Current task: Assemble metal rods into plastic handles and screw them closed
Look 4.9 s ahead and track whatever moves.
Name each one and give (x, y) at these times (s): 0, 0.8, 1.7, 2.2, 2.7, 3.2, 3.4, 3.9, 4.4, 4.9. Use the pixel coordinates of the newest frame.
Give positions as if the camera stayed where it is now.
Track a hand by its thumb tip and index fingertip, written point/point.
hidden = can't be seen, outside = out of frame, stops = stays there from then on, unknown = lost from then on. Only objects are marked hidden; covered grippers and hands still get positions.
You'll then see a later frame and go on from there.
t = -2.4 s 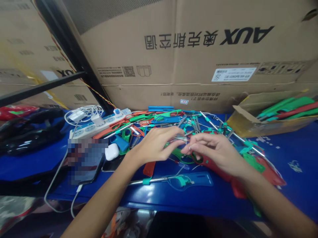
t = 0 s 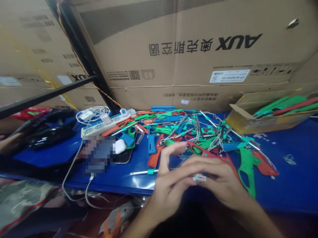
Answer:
small clear lighter fuel tank: (199, 178) (194, 161) (199, 170) (200, 170) (200, 170) (199, 172) (199, 172) (198, 172) stops
left hand: (192, 180)/(204, 167) (181, 162)/(181, 160) (184, 169)/(186, 168) (184, 169)/(187, 167) (183, 169)/(187, 167) (183, 168)/(186, 171) (184, 169)/(186, 171) (184, 169)/(187, 172) (183, 167)/(185, 170) (183, 169)/(186, 173)
right hand: (190, 178)/(181, 175) (200, 168)/(197, 162) (196, 173)/(193, 167) (196, 173)/(194, 168) (196, 173)/(193, 168) (196, 173)/(192, 169) (195, 174)/(191, 170) (194, 175)/(191, 171) (195, 173)/(192, 170) (195, 174)/(191, 173)

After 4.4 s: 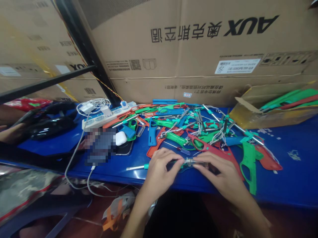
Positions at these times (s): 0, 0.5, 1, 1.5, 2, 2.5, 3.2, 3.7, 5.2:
small clear lighter fuel tank: (198, 163) (197, 164) (199, 159) (199, 159) (197, 159) (196, 159) (193, 160) stops
left hand: (183, 160)/(185, 163) (183, 161)/(186, 165) (179, 158)/(183, 154) (183, 169)/(178, 159) (182, 169)/(177, 161) (179, 167)/(181, 159) (180, 168)/(181, 160) (180, 168)/(181, 160) (181, 169)/(186, 160)
right hand: (196, 166)/(192, 163) (195, 167)/(191, 165) (195, 163)/(192, 158) (195, 161)/(191, 156) (196, 161)/(192, 158) (198, 159)/(191, 156) (198, 159)/(189, 157) (199, 160)/(189, 157) (196, 161)/(189, 158)

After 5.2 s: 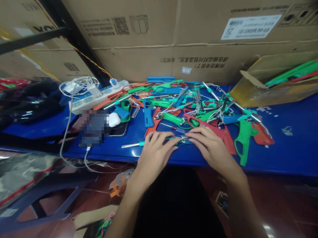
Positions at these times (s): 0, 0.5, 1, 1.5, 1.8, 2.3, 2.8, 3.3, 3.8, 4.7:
left hand: (176, 147)/(181, 139) (177, 147)/(182, 140) (177, 147)/(182, 140) (177, 147)/(182, 139) (177, 147)/(180, 138) (177, 147)/(180, 139) (177, 147)/(180, 139) (177, 146)/(179, 139) (177, 147)/(179, 139) (175, 147)/(171, 139)
right hand: (192, 139)/(185, 136) (192, 140)/(185, 136) (192, 139)/(185, 137) (189, 142)/(180, 138) (188, 144)/(181, 138) (186, 146)/(180, 140) (185, 147)/(181, 142) (181, 149)/(182, 143) (189, 146)/(182, 144) (188, 147)/(182, 142)

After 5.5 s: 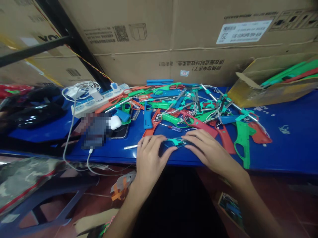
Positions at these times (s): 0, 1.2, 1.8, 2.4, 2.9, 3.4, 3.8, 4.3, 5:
blue plastic handle cover half: (123, 116) (123, 116) (123, 116) hidden hidden (191, 135) (189, 134) (183, 130) (190, 131)
left hand: (175, 147)/(168, 140) (154, 116)/(146, 109) (152, 110)/(151, 107) (142, 109)/(137, 109) (127, 108)/(133, 104) (203, 176)/(226, 171) (170, 145)/(173, 129) (162, 133)/(166, 124) (163, 142)/(169, 139)
right hand: (187, 146)/(181, 139) (187, 145)/(187, 124) (188, 144)/(188, 128) (190, 144)/(188, 129) (190, 143)/(188, 129) (210, 140)/(200, 132) (205, 137)/(196, 130) (199, 137)/(193, 125) (197, 141)/(195, 129)

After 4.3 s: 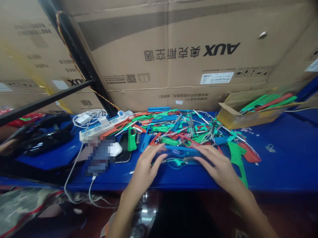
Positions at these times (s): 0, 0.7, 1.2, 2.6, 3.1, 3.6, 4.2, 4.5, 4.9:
blue plastic handle cover half: (183, 152) (189, 153) (190, 152) (180, 165) (181, 165) (182, 165) (183, 165) (198, 150) (195, 144)
left hand: (165, 156)/(168, 147) (166, 164)/(171, 161) (166, 162)/(170, 162) (165, 164)/(171, 162) (165, 163)/(176, 161) (163, 162)/(173, 161) (165, 164)/(171, 161) (168, 164)/(171, 161) (168, 163)/(169, 156)
right hand: (198, 158)/(191, 147) (197, 162)/(193, 151) (197, 161)/(193, 151) (194, 165)/(181, 160) (195, 166)/(179, 160) (195, 166)/(180, 160) (194, 166)/(181, 160) (199, 155)/(191, 150) (200, 154)/(200, 144)

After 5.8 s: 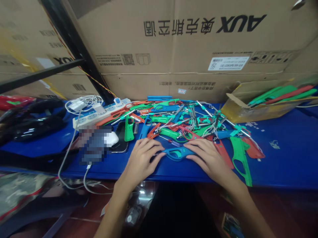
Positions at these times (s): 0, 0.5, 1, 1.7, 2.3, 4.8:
blue handle half with metal rod: (175, 155) (175, 155) (175, 156) (175, 156) (181, 162) outside
blue plastic handle cover half: (182, 153) (181, 153) (181, 154) (181, 154) (187, 162) outside
left hand: (164, 154)/(165, 151) (166, 155)/(165, 154) (165, 155)/(164, 154) (165, 155)/(164, 156) (169, 159)/(174, 156) outside
right hand: (189, 155)/(183, 146) (190, 155)/(185, 148) (191, 156)/(184, 150) (190, 157)/(184, 150) (199, 164)/(188, 157) unknown

